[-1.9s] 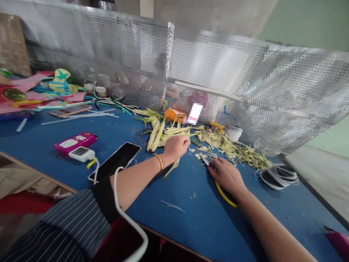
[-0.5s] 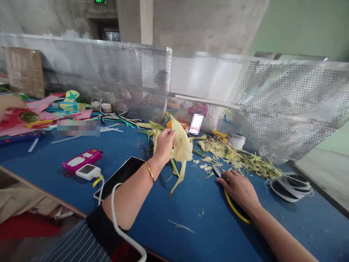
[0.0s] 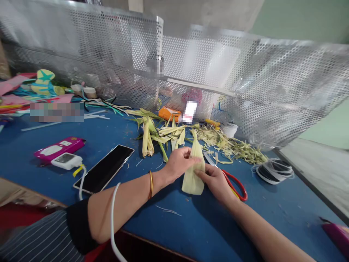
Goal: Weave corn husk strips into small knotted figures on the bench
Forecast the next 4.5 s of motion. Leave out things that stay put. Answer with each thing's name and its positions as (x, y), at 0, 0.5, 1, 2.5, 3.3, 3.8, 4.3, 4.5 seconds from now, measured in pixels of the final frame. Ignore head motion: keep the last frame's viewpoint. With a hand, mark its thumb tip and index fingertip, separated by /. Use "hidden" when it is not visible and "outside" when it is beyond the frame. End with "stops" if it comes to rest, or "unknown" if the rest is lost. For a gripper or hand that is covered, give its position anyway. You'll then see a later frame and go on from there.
wide pale corn husk: (194, 169) (190, 179) (188, 190) (203, 199) (260, 176) (289, 164) (259, 191) (227, 177)
left hand: (201, 158)/(198, 158) (186, 142)/(184, 144) (177, 135)/(176, 139) (203, 161)/(195, 166) (188, 150)/(184, 156) (184, 146)/(183, 152) (205, 137)/(202, 139) (209, 137)/(202, 125)
right hand: (194, 171)/(192, 172) (189, 184)/(187, 186) (187, 195)/(185, 198) (208, 161)/(209, 166) unknown

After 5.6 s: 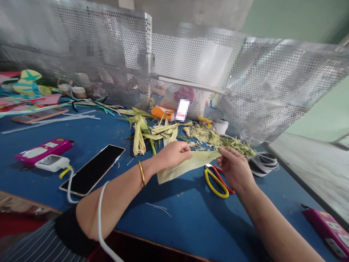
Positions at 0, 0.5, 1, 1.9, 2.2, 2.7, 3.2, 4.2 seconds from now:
wide pale corn husk: (188, 164) (181, 172) (173, 166) (170, 164) (172, 164) (172, 165) (178, 161) (197, 164)
scissors with red and yellow handles: (216, 179) (216, 179) (210, 174) (212, 169) (213, 170) (214, 169) (212, 159) (222, 168)
left hand: (192, 155)/(188, 158) (198, 165)/(193, 166) (186, 153)/(184, 155) (184, 148)/(182, 150) (186, 151)/(184, 152) (186, 152)/(183, 153) (191, 142)/(189, 140) (200, 163)/(198, 161)
right hand: (219, 149)/(220, 150) (204, 156)/(205, 159) (214, 175)/(212, 167) (202, 168)/(204, 159) (202, 167)/(204, 159) (202, 165)/(203, 161) (212, 159)/(212, 155) (202, 162)/(205, 165)

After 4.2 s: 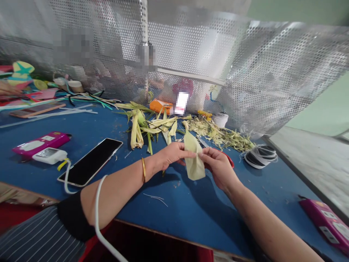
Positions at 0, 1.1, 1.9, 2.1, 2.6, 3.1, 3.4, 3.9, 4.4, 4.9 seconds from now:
wide pale corn husk: (194, 156) (191, 152) (188, 146) (191, 145) (190, 149) (183, 145) (188, 144) (192, 149) (192, 153) (192, 152)
narrow corn husk strip: hidden hidden hidden hidden (245, 133) (254, 131) (207, 168) (204, 173) stops
left hand: (197, 155)/(195, 154) (201, 154)/(199, 156) (193, 153)/(192, 155) (191, 154)/(189, 157) (190, 156)/(189, 160) (190, 148)/(190, 151) (194, 152)/(197, 149) (198, 160)/(199, 156) stops
right hand: (198, 153)/(202, 157) (195, 156)/(198, 160) (207, 148)/(205, 153) (222, 141)/(221, 145) (272, 135)/(269, 132) (248, 137)/(247, 137) (201, 161)/(206, 167) (194, 157)/(198, 161) (192, 160)/(198, 163) (195, 157)/(198, 162)

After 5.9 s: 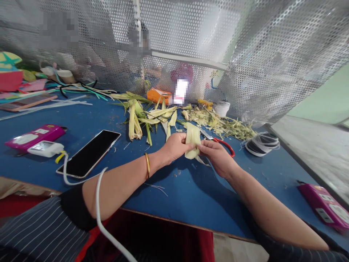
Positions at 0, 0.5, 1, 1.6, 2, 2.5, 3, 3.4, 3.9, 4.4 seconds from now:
wide pale corn husk: (193, 140) (190, 136) (185, 145) (188, 140) (193, 137) (197, 140) stops
narrow corn husk strip: hidden hidden (266, 115) (210, 148) hidden hidden hidden hidden hidden hidden
left hand: (195, 148)/(198, 143) (187, 145)/(180, 148) (184, 150)/(185, 151) (192, 144)/(194, 142) (198, 143)/(200, 142) (197, 144)/(197, 146) (197, 142)/(197, 147) (199, 143)/(197, 147) (201, 142)/(198, 147) (201, 142)/(199, 147)
right hand: (196, 145)/(199, 151) (229, 128)/(225, 133) (309, 111)/(302, 117) (207, 147)/(211, 152) (191, 148)/(197, 152) (196, 144)/(198, 146) (194, 146)/(197, 150) (194, 148)/(197, 150) stops

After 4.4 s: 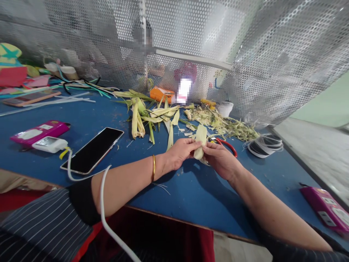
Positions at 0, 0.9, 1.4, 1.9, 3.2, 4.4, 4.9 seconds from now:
wide pale corn husk: (200, 141) (194, 139) (185, 137) (186, 134) (187, 128) (190, 130) (186, 128)
narrow corn husk strip: hidden (231, 132) (280, 117) hidden (190, 135) (192, 136) (190, 134)
left hand: (204, 142)/(202, 147) (195, 139)/(188, 144) (188, 136)/(183, 139) (190, 138)/(187, 138) (187, 135)/(191, 135) (192, 133)/(193, 140) (193, 131)/(192, 138)
right hand: (200, 147)/(198, 149) (242, 125)/(238, 129) (313, 118)/(312, 116) unknown

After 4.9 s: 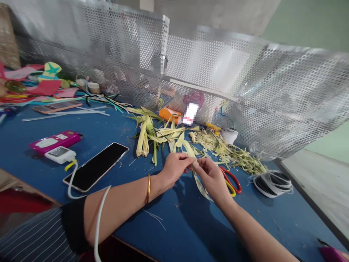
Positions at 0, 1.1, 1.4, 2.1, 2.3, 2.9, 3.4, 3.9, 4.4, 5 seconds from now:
wide pale corn husk: (191, 155) (193, 155) (192, 169) (191, 186) (181, 193) (178, 169) (178, 169) (182, 166) (180, 164) (180, 168)
narrow corn husk strip: (201, 188) (201, 188) (201, 188) (201, 188) (201, 188) (202, 187) (213, 167) (194, 171) (187, 174) (188, 181)
narrow corn husk strip: (194, 162) (198, 171) (215, 174) (186, 197) (173, 201) (181, 184) (179, 183) (187, 178) (185, 174) (184, 181)
left hand: (198, 159)/(196, 166) (201, 147)/(196, 165) (203, 150)/(197, 169) (212, 170)/(209, 181) (211, 171)/(208, 182) (185, 149)/(186, 151) (189, 152)/(189, 155) (186, 146)/(192, 148) (182, 141)/(182, 143) (183, 141)/(186, 142)
right hand: (193, 164)/(195, 167) (198, 164)/(195, 154) (197, 169)/(196, 169) (210, 158)/(212, 164) (206, 161)/(209, 168) (198, 174)/(204, 177) (210, 159)/(212, 162) (192, 168)/(194, 173) (185, 176)/(188, 177) (182, 177)/(187, 178)

